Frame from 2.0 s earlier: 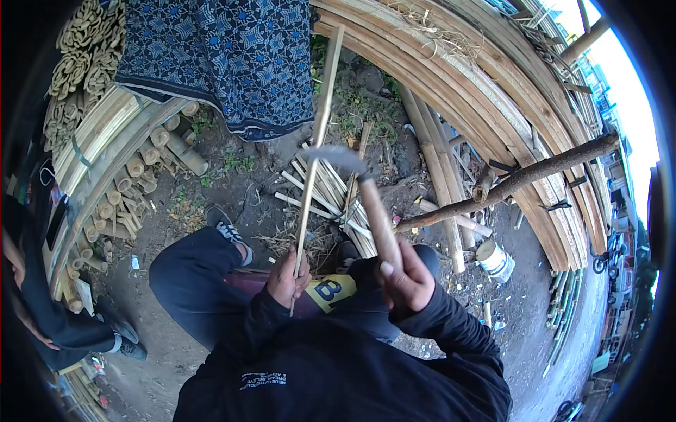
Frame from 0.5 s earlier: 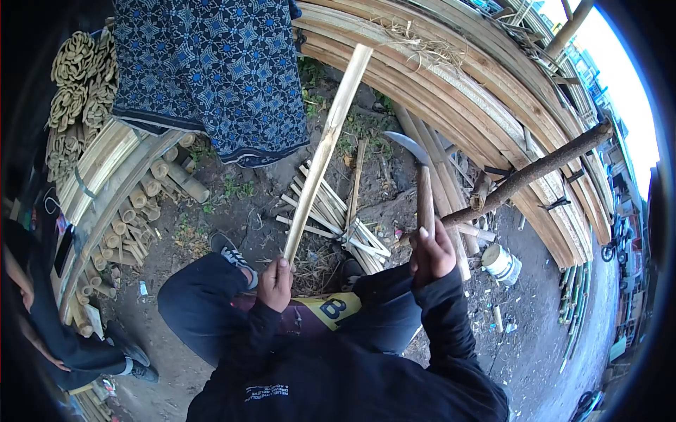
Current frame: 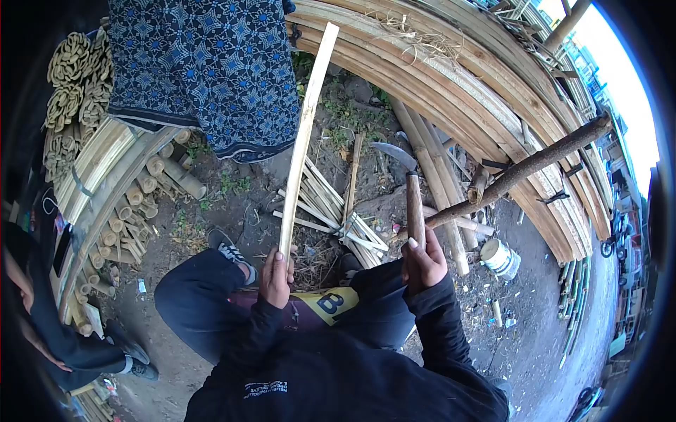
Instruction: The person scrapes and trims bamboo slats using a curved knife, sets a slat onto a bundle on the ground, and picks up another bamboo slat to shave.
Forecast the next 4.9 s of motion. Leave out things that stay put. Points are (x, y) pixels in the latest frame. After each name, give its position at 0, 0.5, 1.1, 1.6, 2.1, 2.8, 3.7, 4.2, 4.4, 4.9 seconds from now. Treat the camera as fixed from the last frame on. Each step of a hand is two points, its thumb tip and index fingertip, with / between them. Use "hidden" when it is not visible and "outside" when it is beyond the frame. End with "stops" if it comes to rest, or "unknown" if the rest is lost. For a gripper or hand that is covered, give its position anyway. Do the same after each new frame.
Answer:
curved knife with wooden handle: (414, 196) (404, 185) (418, 167) (470, 185) (335, 221) (337, 250) (353, 187) (357, 188) (340, 211) (362, 189)
split bamboo slat: (302, 142) (333, 149) (339, 156) (367, 220) (284, 211) (299, 190) (298, 188) (304, 201) (292, 196) (302, 196)
left hand: (277, 252)/(294, 251) (295, 258)/(287, 246) (298, 261)/(290, 254) (290, 222)/(277, 217) (286, 216)/(295, 214) (290, 246)/(297, 255) (288, 260)/(294, 272) (288, 270)/(293, 280) stops
right hand: (414, 240)/(413, 224) (388, 250)/(397, 224) (401, 230)/(405, 210) (417, 220)/(438, 198) (329, 279)/(343, 252) (353, 298)/(355, 260) (362, 245)/(373, 203) (376, 248)/(380, 204) (367, 273)/(363, 224) (382, 250)/(384, 204)

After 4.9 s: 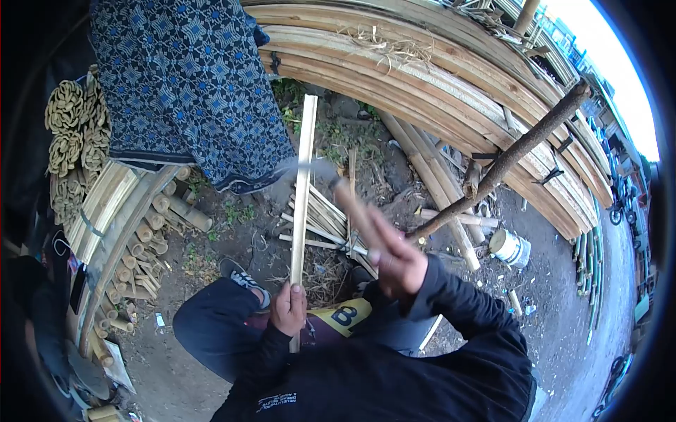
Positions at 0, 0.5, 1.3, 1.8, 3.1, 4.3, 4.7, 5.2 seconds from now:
curved knife with wooden handle: (350, 202) (432, 145) (326, 224) (340, 193) (335, 252) (330, 189) (325, 213) (344, 181)
split bamboo slat: (300, 216) (292, 216) (274, 201) (286, 198) (270, 212) (285, 211) (281, 209) (288, 211)
left hand: (297, 285)/(302, 296) (290, 289)/(296, 292) (286, 270)/(290, 273) (289, 275)/(295, 278) (270, 266)/(285, 281) (281, 275)/(295, 298) (279, 278)/(294, 300) (285, 285)/(298, 302)
right hand: (376, 255)/(373, 212) (427, 178)/(438, 154) (356, 282)/(352, 237) (363, 249)/(366, 204) (365, 289)/(352, 264) (361, 240)/(356, 198) (365, 265)/(349, 220) (378, 232)/(364, 188)

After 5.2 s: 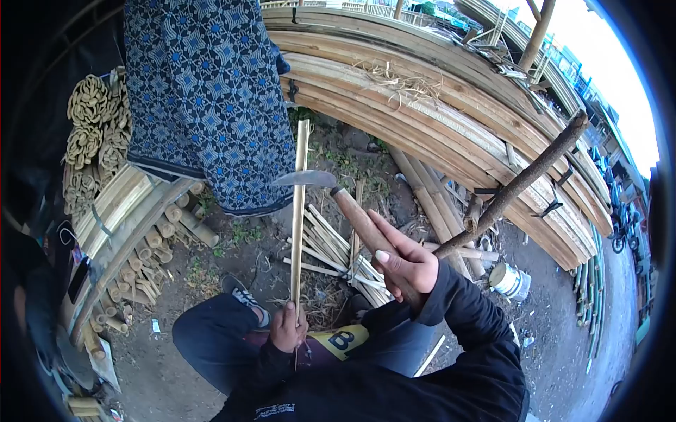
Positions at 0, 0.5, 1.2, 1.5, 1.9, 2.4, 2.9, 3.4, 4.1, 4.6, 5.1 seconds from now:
curved knife with wooden handle: (352, 210) (331, 200) (395, 165) (369, 192) (370, 179) (423, 128) (422, 122) (413, 136) (354, 276) (344, 268) (341, 266)
split bamboo slat: (297, 234) (278, 242) (287, 227) (293, 220) (294, 225) (316, 234) (331, 241) (292, 229) (291, 235) (340, 161) hidden
left hand: (289, 303)/(299, 321) (275, 293)/(287, 313) (275, 292)/(286, 311) (279, 289)/(283, 301) (278, 292)/(282, 303) (287, 302)/(286, 304) (293, 308)/(287, 304) (272, 298)/(277, 311) (291, 278)/(292, 272) (334, 251)/(331, 241) outside
right hand: (379, 257)/(370, 217) (350, 230)/(343, 201) (408, 191)/(403, 170) (394, 237)/(386, 203) (389, 227)/(386, 195) (399, 169)/(410, 161) (394, 160)/(408, 153) (386, 191)/(398, 170) (348, 292)/(355, 284) (341, 288)/(348, 283) (340, 289)/(347, 283)

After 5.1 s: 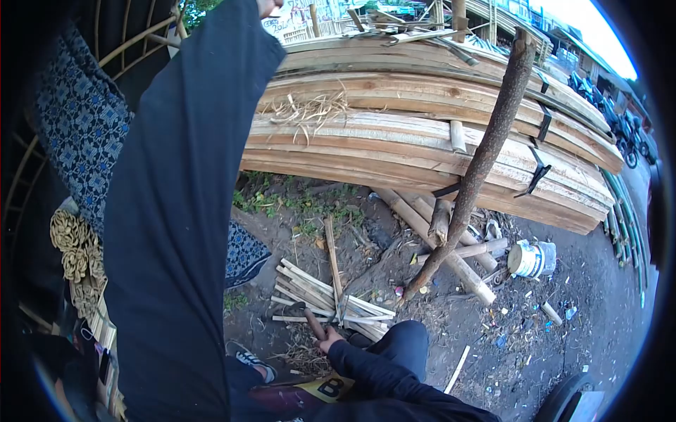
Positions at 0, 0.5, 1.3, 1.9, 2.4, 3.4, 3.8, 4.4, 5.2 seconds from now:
curved knife with wooden handle: (312, 319) (310, 325) (305, 326) (309, 323) (314, 322) (190, 391) (184, 370) (302, 347) hidden
left hand: outside outside outside outside/(382, 5) (152, 208)/(182, 170) (108, 352)/(119, 315) (119, 340)/(136, 308) (234, 340)/(240, 345) (334, 307)/(331, 310)
right hand: (314, 342)/(324, 332) (312, 345)/(321, 334) (314, 349)/(321, 340) (316, 346)/(324, 335) (322, 345)/(325, 328) (241, 416)/(202, 405) (243, 401)/(204, 373) (320, 353)/(307, 340) (322, 360)/(319, 360)

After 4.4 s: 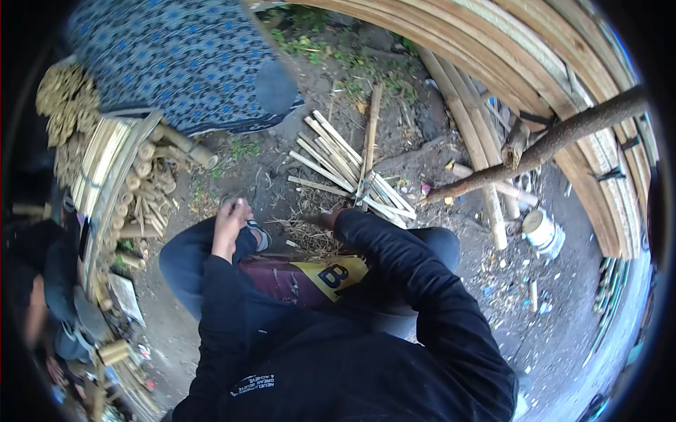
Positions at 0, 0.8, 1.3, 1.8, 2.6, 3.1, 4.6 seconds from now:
curved knife with wooden handle: (317, 219) hidden hidden hidden hidden hidden (321, 263)
split bamboo slat: (359, 161) (359, 161) (359, 161) (359, 161) (357, 166) (306, 85) (225, 106)
left hand: (239, 197)/(245, 205) (360, 181)/(354, 184) (352, 188)/(346, 183) (322, 135)/(316, 130) (318, 116)/(313, 111) (240, 73)/(234, 67) (215, 172)/(218, 176)
right hand: (336, 232)/(324, 212) (338, 243)/(334, 241) (328, 249)/(324, 248) (320, 241)/(318, 242) (324, 225)/(321, 228) (329, 227)/(328, 230) (334, 295)/(325, 266)

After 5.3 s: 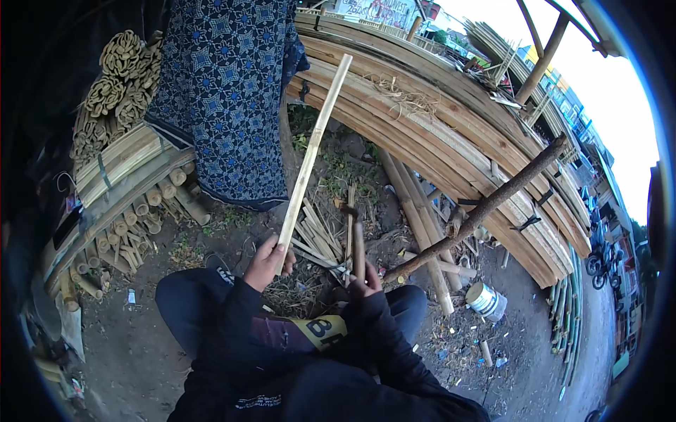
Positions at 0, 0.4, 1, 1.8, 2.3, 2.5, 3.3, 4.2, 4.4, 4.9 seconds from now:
curved knife with wooden handle: (358, 236) (390, 228) (377, 234) (538, 22) (374, 143) (341, 216) (346, 236) (337, 238) (334, 233) (330, 221)
split bamboo slat: (309, 158) (325, 142) (314, 138) (293, 125) (288, 139) (306, 144) (321, 152) (316, 155) stops
left hand: (283, 244)/(290, 247) (291, 248)/(298, 253) (291, 255)/(299, 254) (305, 245)/(303, 232) (280, 239)/(292, 236) (278, 237)/(296, 231) (315, 242)/(321, 257) (316, 244)/(323, 251) (320, 250)/(325, 254) (318, 257)/(320, 256)
right hand: (346, 279)/(358, 261) (372, 285)/(386, 263) (361, 287)/(382, 263) (512, 19)/(520, 30) (361, 210)/(371, 193) (341, 274)/(354, 249) (353, 293)/(372, 255) (335, 305)/(361, 264) (333, 303)/(359, 261) (333, 290)/(356, 249)

